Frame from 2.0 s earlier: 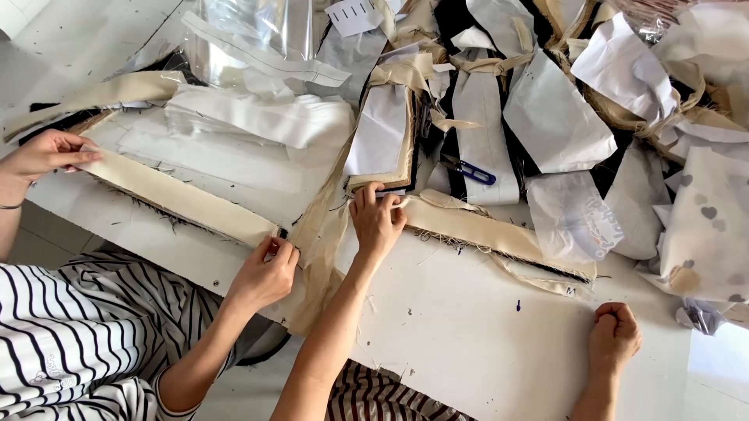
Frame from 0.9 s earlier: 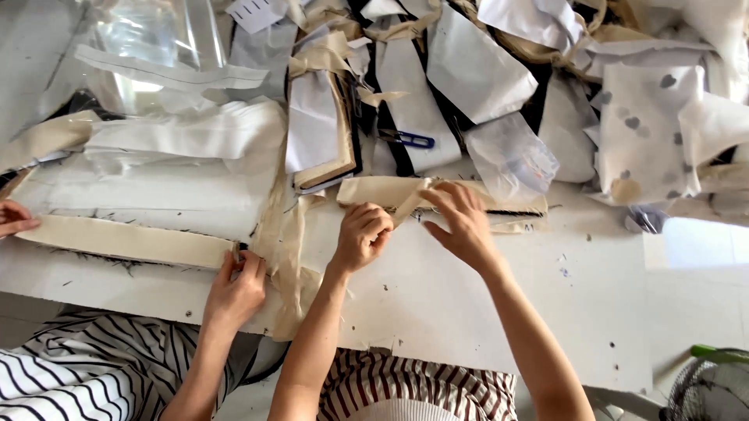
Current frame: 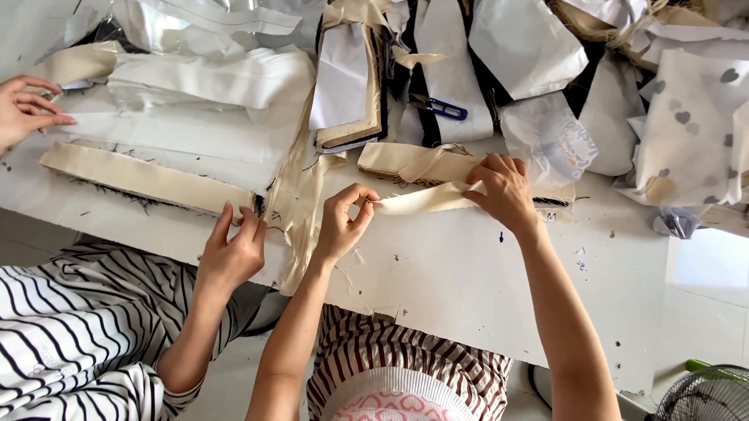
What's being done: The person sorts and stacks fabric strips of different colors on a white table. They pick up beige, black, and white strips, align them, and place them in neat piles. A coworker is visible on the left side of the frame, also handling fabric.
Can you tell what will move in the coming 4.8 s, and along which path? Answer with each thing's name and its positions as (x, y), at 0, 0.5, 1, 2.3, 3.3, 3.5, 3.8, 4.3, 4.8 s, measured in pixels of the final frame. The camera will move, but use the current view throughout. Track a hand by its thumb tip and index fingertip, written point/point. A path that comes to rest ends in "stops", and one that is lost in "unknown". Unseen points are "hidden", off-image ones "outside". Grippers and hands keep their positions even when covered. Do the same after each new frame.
beige fabric strip: (439, 198) (452, 260) (429, 279) (441, 265) stops
white fabric strip: hidden hidden hidden hidden hidden hidden (259, 88) (343, 193) (363, 202)
left hand: (370, 203)/(379, 202) (362, 236)/(368, 232) (328, 259)/(338, 248) (377, 254)/(372, 230) (340, 128)/(339, 112) (288, 107)/(290, 101) (286, 106)/(293, 110) (419, 195)/(419, 194) (439, 231)/(448, 218)
right hand: (466, 196)/(472, 182) (520, 270)/(517, 258) (504, 297)/(502, 281) (514, 258)/(515, 240) (541, 255)/(538, 246) (542, 255)/(536, 247) (543, 255)/(535, 248) (477, 230)/(457, 211) (455, 241)/(455, 223)

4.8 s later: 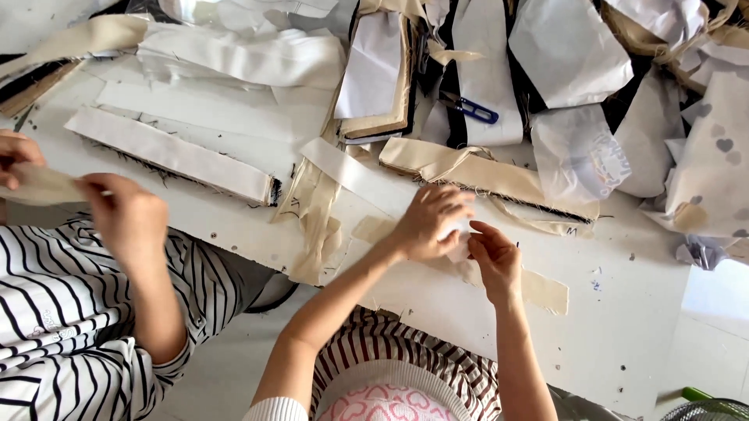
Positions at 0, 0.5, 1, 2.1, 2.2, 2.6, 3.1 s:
white fabric strip: (384, 194) (441, 228) (464, 246) (467, 261) stops
left hand: (457, 233)/(468, 221) (407, 216)/(409, 210) (380, 216)/(377, 213) (382, 226)/(376, 226) (382, 226)/(378, 225) (379, 224)/(375, 222) (380, 220)/(377, 218)
right hand: (472, 243)/(474, 226) (528, 250)/(526, 239) (569, 268)/(568, 259) (567, 280)/(567, 272) (567, 279)/(568, 272) (565, 281)/(563, 273) (567, 282)/(569, 273)

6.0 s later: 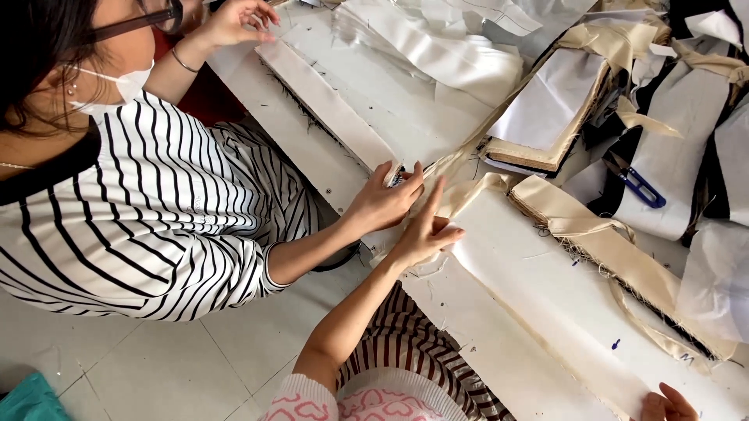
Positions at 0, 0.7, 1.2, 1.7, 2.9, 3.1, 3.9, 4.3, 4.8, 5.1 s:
white fabric strip: (544, 322) (522, 311) (558, 340) (545, 333) (540, 329) (540, 329) (540, 327) (541, 327) (552, 329) (550, 328)
left hand: (438, 209)/(437, 176) (410, 202)/(391, 170) (481, 249)/(481, 243) (472, 251)/(471, 248) (470, 250)/(467, 248) (468, 250)/(467, 247) (467, 250)/(464, 247) (475, 241)/(463, 243) (471, 235)/(461, 239) (468, 233)/(458, 236)

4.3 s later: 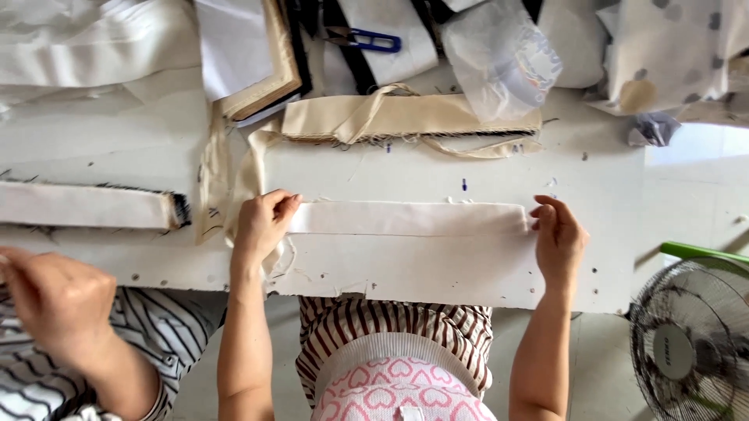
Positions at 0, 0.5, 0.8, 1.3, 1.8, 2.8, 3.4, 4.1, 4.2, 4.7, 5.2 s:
beige fabric strip: (412, 116) (412, 116) (412, 116) (412, 116) (412, 116) (415, 115) (409, 118) (413, 158) (414, 169) (413, 219) (409, 219)
narrow cream fabric tie: (363, 113) (363, 113) (363, 113) (363, 113) (362, 114) (370, 59) stops
left hand: (301, 201)/(297, 209) (292, 200)/(289, 209) (288, 200)/(284, 209) (304, 209)/(302, 202) (345, 135)/(337, 126) (305, 124)/(299, 118) (312, 141)/(313, 135) (302, 180)/(310, 178) (294, 187)/(296, 185) (297, 217)/(297, 215) (299, 214)/(295, 215)
right hand: (551, 207)/(538, 199) (559, 210)/(545, 203) (613, 301)/(608, 306) (586, 285)/(570, 294) (477, 152)/(472, 151) (501, 118)/(507, 109) (502, 137)/(507, 130) (517, 148)/(524, 146) (532, 160)/(539, 157) (522, 214)/(524, 210) (517, 215)/(519, 210)

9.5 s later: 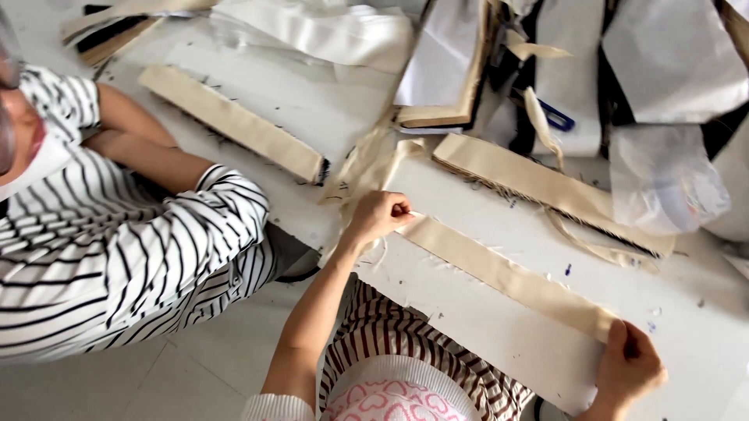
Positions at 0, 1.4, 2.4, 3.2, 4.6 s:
beige fabric strip: (506, 275) (536, 192) (552, 189) stops
left hand: (410, 217)/(407, 215) (437, 138)/(437, 141) (409, 209)/(407, 208) (434, 291)/(438, 294) (431, 219)/(440, 212)
right hand: (620, 327)/(620, 325) (661, 243)/(658, 240) (628, 324)/(627, 322) (505, 307)/(527, 268) (576, 305)/(581, 298)

